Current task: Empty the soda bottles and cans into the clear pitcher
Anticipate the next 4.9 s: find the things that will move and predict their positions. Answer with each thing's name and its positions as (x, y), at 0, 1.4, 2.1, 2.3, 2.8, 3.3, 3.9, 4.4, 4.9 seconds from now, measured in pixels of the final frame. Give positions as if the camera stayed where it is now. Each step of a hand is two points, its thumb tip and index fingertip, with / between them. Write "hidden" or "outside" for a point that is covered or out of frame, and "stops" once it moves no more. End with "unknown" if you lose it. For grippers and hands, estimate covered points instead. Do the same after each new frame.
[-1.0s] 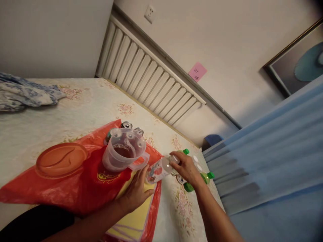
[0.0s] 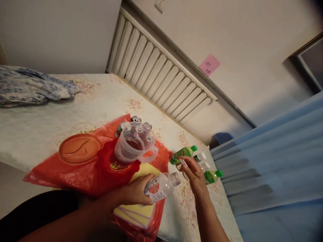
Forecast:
clear bottle with pink fruit label: (160, 187) (159, 198) (155, 194) (152, 180) (140, 152) stops
white bottle cap: (183, 162) hidden hidden hidden (147, 181) stops
clear plastic pitcher: (134, 144) (134, 144) (150, 138) (165, 138) (181, 152) (177, 159) (175, 161) hidden hidden
left hand: (151, 203)/(156, 185) (144, 222)/(154, 193) (135, 219)/(151, 189) (133, 204)/(150, 174) (131, 166)/(138, 151) (127, 165)/(137, 149) stops
right hand: (181, 165)/(179, 159) (158, 154)/(151, 155) (177, 140)/(175, 150) (195, 139)/(197, 150) (210, 145)/(214, 159) (203, 143)/(208, 158) (195, 140)/(203, 151) unknown

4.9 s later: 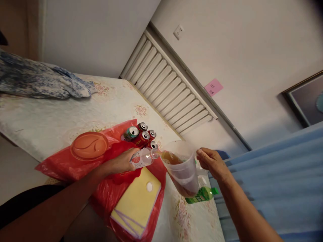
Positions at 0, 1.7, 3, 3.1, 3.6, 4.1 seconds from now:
clear bottle with pink fruit label: (143, 158) (142, 159) (143, 159) (142, 159) (143, 156) (134, 136)
clear plastic pitcher: hidden (185, 170) (177, 171) (176, 171) (174, 168) (162, 155)
left hand: (133, 168)/(142, 156) (135, 167)/(141, 159) (134, 167)/(141, 159) (133, 167)/(141, 159) (133, 166)/(141, 154) (134, 147)/(131, 134)

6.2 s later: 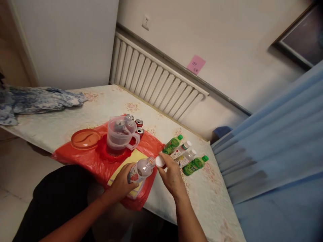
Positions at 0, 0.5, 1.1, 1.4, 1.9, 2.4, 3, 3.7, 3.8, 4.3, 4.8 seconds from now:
clear bottle with pink fruit label: (141, 170) (148, 175) (152, 178) (152, 179) (154, 176) (159, 174) (166, 179) (202, 184) (204, 183) (204, 174) (203, 174)
white bottle cap: (159, 161) (168, 168) (169, 173) (169, 172) (171, 167) (174, 165) (175, 169) (215, 179) (217, 178) (213, 169) (212, 168)
left hand: (136, 182)/(137, 164) (140, 185)/(144, 168) (141, 187)/(147, 172) (142, 188)/(148, 172) (148, 185)/(151, 169) (152, 185)/(156, 171) (159, 190)/(161, 170) (142, 165)/(141, 163) stops
right hand: (160, 165)/(156, 153) (166, 173)/(165, 164) (166, 177)/(162, 167) (164, 174)/(165, 175) (170, 172)/(169, 156) (170, 166)/(174, 156) (159, 190)/(162, 175) (199, 186)/(202, 184) (201, 184)/(203, 184) (200, 176)/(203, 175) (194, 177)/(197, 177)

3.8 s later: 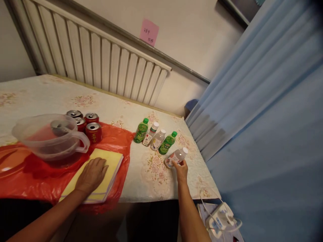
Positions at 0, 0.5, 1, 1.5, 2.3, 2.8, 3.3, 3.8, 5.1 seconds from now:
clear bottle with pink fruit label: (176, 159) (176, 150) (176, 150) (176, 150) (175, 151) stops
white bottle cap: (185, 151) (182, 143) (182, 142) (182, 142) (182, 143) stops
left hand: (107, 166)/(107, 164) (107, 165)/(106, 163) (107, 165)/(106, 163) (107, 165)/(106, 163) (106, 165)/(106, 165) (105, 166)/(106, 167) (104, 168)/(106, 166) (112, 163)/(115, 163) (107, 163)/(109, 164)
right hand: (174, 161)/(177, 159) (173, 153)/(177, 151) (169, 156)/(173, 155) (170, 156)/(173, 155) (169, 157)/(173, 156) (171, 162)/(174, 159) (151, 170)/(151, 170) (142, 171)/(144, 170) (143, 166)/(146, 166)

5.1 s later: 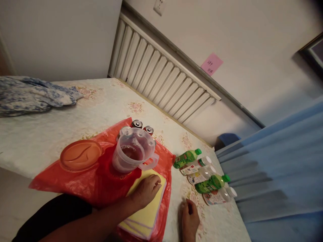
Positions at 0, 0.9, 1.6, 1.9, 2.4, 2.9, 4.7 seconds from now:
clear plastic pitcher: (132, 150) (132, 150) (132, 150) (132, 150) (132, 150) (132, 150) (180, 175)
red soda can: (151, 143) hidden (170, 182) (168, 186) (164, 191) (158, 200) (144, 160)
left hand: (157, 185)/(158, 187) (156, 184)/(158, 184) (162, 193)/(164, 172) (163, 201)/(168, 179) (156, 205)/(165, 185) (149, 218)/(159, 194) (137, 174)/(145, 153)

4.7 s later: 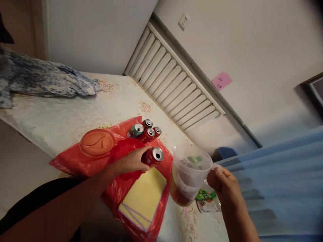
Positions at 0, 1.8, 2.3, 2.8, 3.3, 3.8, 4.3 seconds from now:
clear plastic pitcher: (189, 173) (179, 169) stops
right hand: (215, 166)/(218, 180) (194, 155)/(199, 165) stops

